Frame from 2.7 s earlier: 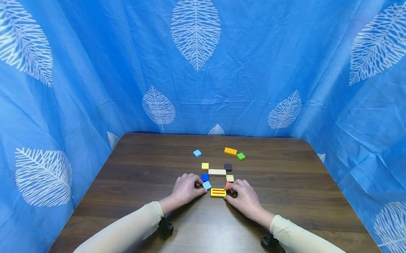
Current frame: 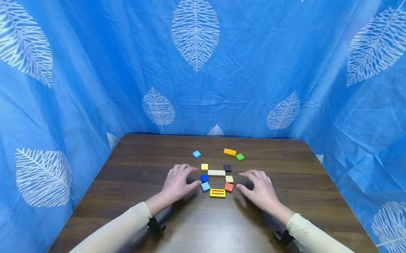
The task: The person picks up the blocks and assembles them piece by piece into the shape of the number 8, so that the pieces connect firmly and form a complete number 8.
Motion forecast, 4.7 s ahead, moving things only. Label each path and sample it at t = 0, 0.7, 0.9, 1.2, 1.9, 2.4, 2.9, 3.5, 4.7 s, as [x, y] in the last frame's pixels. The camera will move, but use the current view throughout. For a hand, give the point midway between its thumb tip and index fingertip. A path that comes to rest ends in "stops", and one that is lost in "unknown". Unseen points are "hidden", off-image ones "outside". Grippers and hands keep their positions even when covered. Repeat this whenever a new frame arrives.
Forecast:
left hand: [200, 177] [195, 165] [196, 163] [199, 163] [203, 166] stops
right hand: [240, 181] [244, 168] [244, 163] [244, 158] stops

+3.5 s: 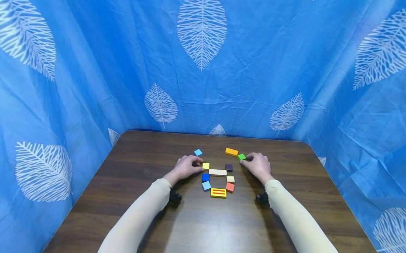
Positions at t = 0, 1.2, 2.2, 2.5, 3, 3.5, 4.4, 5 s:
green square block: [242, 157] [241, 157] [239, 154] [234, 156] [229, 158] [228, 160] stops
right hand: [246, 160] [246, 160] [244, 156] [239, 157] [234, 159] [232, 160] stops

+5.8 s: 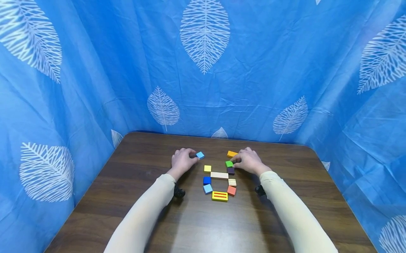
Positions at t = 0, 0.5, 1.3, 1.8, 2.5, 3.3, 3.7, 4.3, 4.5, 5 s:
light blue square block: [200, 155] [201, 155] [201, 155] [202, 155] [209, 160] [212, 162] stops
left hand: [198, 156] [199, 158] [199, 158] [200, 156] [208, 159] [211, 162] stops

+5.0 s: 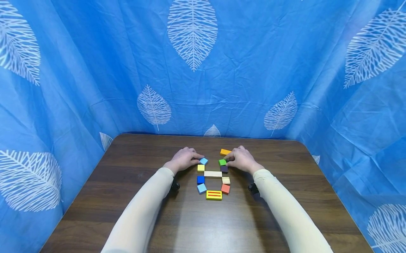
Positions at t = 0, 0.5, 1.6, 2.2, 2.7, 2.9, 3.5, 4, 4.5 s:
orange rectangular block: [226, 152] [226, 152] [226, 152] [226, 152] [226, 152] [226, 152] [226, 152] [221, 151] [213, 154]
right hand: [227, 163] [227, 163] [233, 154] [234, 154] [234, 154] [234, 154] [233, 154] [228, 152] [220, 154]

